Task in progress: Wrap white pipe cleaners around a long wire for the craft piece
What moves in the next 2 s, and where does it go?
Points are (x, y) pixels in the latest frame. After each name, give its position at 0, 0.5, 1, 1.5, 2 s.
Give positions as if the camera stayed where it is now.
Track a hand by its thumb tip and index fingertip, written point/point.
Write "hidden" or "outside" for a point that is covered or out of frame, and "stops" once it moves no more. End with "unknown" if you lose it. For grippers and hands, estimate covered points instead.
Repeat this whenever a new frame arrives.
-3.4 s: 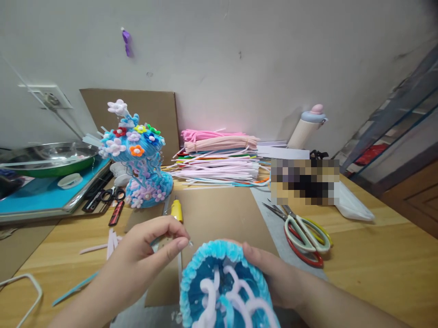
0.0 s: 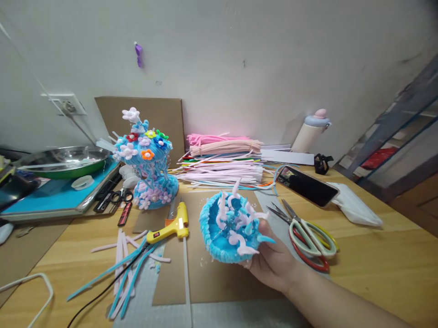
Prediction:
blue pipe-cleaner jellyfish craft: (231, 226) (231, 222) (235, 213) (232, 221) (230, 225)
right hand: (255, 219)/(231, 217) (254, 234)/(237, 211) (256, 240)/(238, 201) (250, 252)/(240, 209) (247, 256)/(244, 208)

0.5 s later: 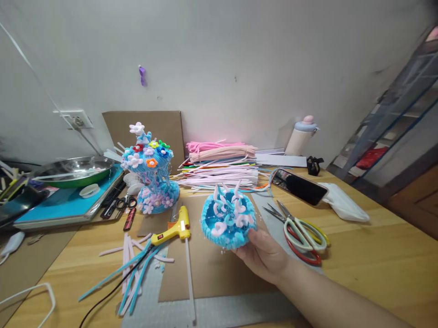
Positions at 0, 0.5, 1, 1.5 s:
blue pipe-cleaner jellyfish craft: (229, 219) (230, 209) (229, 217) (227, 220)
right hand: (248, 228)/(234, 210) (246, 229)/(233, 200) (243, 240)/(236, 206) (241, 244)/(238, 205)

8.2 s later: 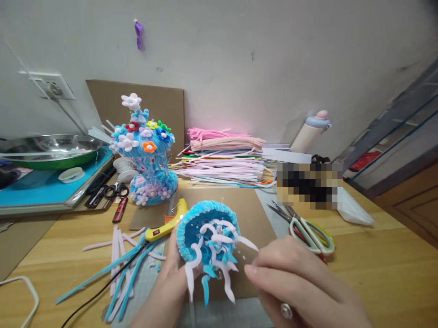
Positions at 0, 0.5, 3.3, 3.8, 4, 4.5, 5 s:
right hand: (262, 288)/(244, 278) (269, 221)/(268, 223) (311, 251)/(324, 254) (269, 247)/(265, 237) (282, 248)/(275, 225) (244, 228)/(226, 235) (237, 232)/(221, 235)

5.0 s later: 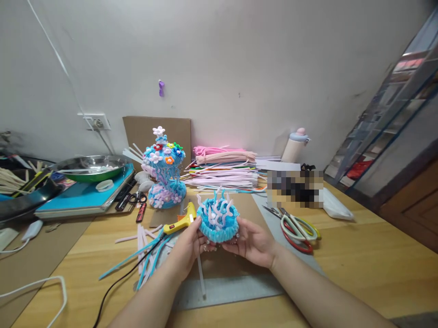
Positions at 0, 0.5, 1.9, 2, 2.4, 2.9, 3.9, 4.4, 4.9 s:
blue pipe-cleaner jellyfish craft: (218, 220) (225, 209) (226, 217) (225, 217) (217, 221) (215, 227) (215, 229) (213, 230) (218, 234)
left hand: (203, 217)/(215, 222) (214, 225)/(213, 222) (208, 221)/(208, 214) (208, 221)/(208, 214) (204, 216)/(209, 210) (203, 217)/(207, 211) unknown
right hand: (234, 217)/(223, 221) (239, 214)/(229, 214) (242, 211)/(228, 220) (241, 211)/(227, 218) (234, 215)/(221, 221) (232, 219)/(214, 233) (231, 222)/(214, 233) (231, 223)/(213, 235) (231, 222)/(215, 228)

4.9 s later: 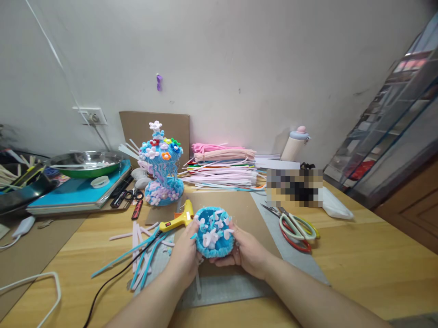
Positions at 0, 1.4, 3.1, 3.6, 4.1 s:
blue pipe-cleaner jellyfish craft: (214, 232) (148, 200) hidden hidden hidden
left hand: (204, 217)/(208, 212) (130, 213)/(139, 202) unknown
right hand: (228, 221)/(211, 227) (240, 211)/(225, 215) unknown

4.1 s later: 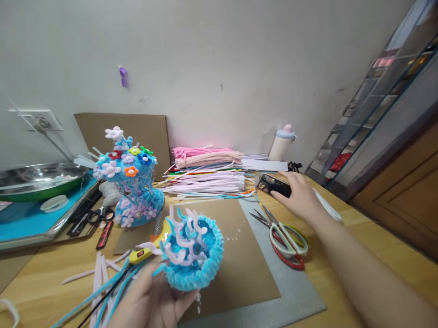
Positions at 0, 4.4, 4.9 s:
right hand: (275, 196)/(278, 180) (211, 151)/(206, 144) (193, 186)/(191, 172)

